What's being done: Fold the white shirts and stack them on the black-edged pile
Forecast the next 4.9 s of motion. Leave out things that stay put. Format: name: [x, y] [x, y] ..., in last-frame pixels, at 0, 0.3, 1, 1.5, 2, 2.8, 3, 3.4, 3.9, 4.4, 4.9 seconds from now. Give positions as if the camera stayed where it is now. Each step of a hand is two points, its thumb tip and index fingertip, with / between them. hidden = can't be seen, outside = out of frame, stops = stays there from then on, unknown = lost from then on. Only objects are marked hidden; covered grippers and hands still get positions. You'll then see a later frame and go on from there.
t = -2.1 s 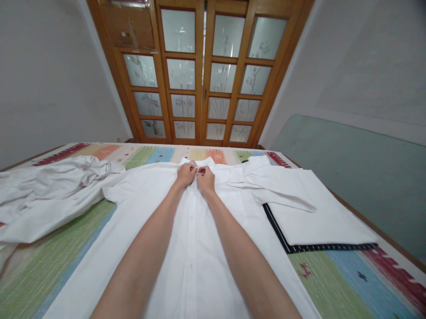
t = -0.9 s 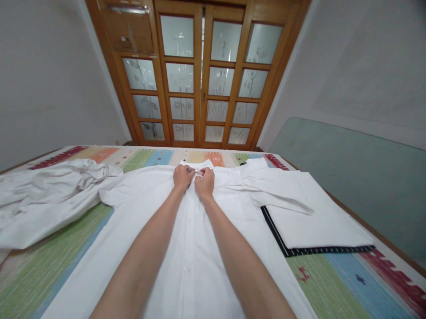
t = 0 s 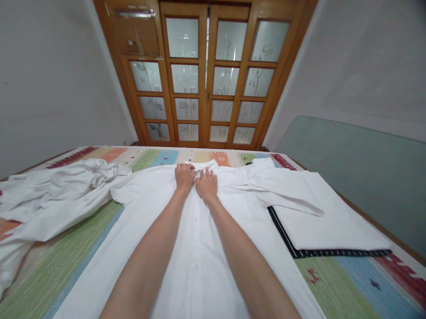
left hand: [191, 171]/[195, 170] [189, 176]/[195, 175] [188, 173]/[184, 168] [184, 169]/[181, 162] [188, 162]/[186, 164] [188, 157]/[182, 161] [192, 161]/[183, 163] [193, 165]/[185, 164] [189, 172]/[187, 169] [189, 167]/[188, 165] [181, 153]/[180, 147]
right hand: [199, 178]/[201, 170] [199, 178]/[202, 171] [203, 182]/[209, 175] stops

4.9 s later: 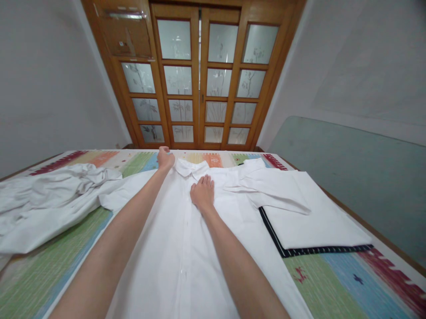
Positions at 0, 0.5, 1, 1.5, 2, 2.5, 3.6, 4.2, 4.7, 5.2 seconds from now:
left hand: [173, 156]/[172, 150] [184, 179]/[183, 175] [178, 186]/[174, 178] [181, 195]/[187, 190] [182, 196]/[192, 192] [187, 194]/[191, 192] [187, 191]/[190, 191] [189, 193]/[192, 193] stops
right hand: [195, 184]/[203, 177] [196, 184]/[204, 176] [196, 184]/[202, 177] [185, 194]/[190, 195] [190, 193]/[191, 195] [193, 192]/[191, 193] stops

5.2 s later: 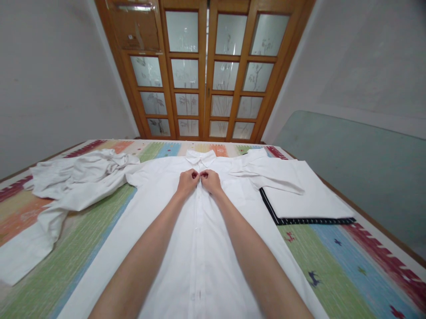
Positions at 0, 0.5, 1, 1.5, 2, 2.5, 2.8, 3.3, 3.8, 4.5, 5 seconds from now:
left hand: [198, 176]/[199, 178] [197, 176]/[198, 178] [197, 176]/[198, 177] [197, 176]/[197, 176] [198, 176]/[198, 175] [198, 175]/[199, 177] [197, 175]/[198, 178] [196, 175]/[197, 178] [193, 177]/[195, 174] [195, 189]/[196, 181] [196, 211]/[200, 198]
right hand: [203, 177]/[198, 176] [201, 177]/[198, 176] [201, 177]/[199, 177] [201, 177]/[199, 176] [201, 175]/[200, 177] [202, 175]/[200, 177] [202, 175]/[200, 176] [203, 175]/[201, 176] [200, 178]/[196, 173] [197, 188]/[201, 177] [202, 209]/[200, 196]

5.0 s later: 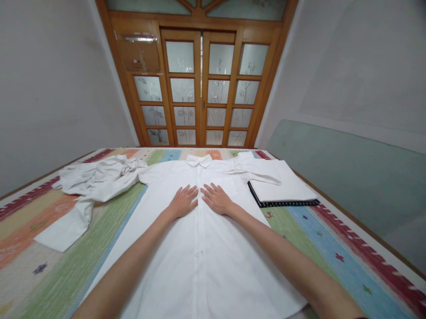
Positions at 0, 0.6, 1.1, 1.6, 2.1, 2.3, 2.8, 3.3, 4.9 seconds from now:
left hand: [197, 201]/[200, 192] [198, 191]/[198, 193] stops
right hand: [202, 199]/[200, 190] [202, 183]/[199, 181] [193, 172]/[197, 167] [195, 171]/[197, 169] [192, 171]/[196, 166] [193, 170]/[195, 168] [192, 171]/[193, 164] [194, 164]/[194, 164] [200, 161]/[202, 158]

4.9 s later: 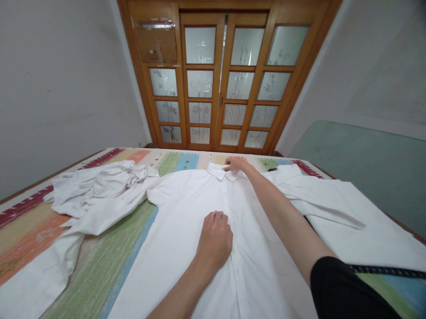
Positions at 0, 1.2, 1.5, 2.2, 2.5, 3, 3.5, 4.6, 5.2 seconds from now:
white collared button-up shirt: [230, 233] [232, 233] [232, 232] [231, 233] [229, 234] [229, 241] [231, 241] [233, 245] [233, 247]
left hand: [227, 226]/[230, 223] [227, 227]/[230, 223] [227, 227]/[230, 224] [227, 227]/[230, 223] [221, 226]/[229, 221] [217, 221]/[227, 221] [220, 221]/[228, 220] [228, 224]/[230, 225] [231, 221]/[228, 230]
right hand: [223, 170]/[226, 167] [217, 164]/[215, 166] [225, 161]/[224, 163] [230, 159]/[228, 161] [225, 176]/[220, 170] [227, 219]/[227, 223] [227, 217]/[231, 227] [233, 221]/[238, 229] [234, 223]/[237, 230]

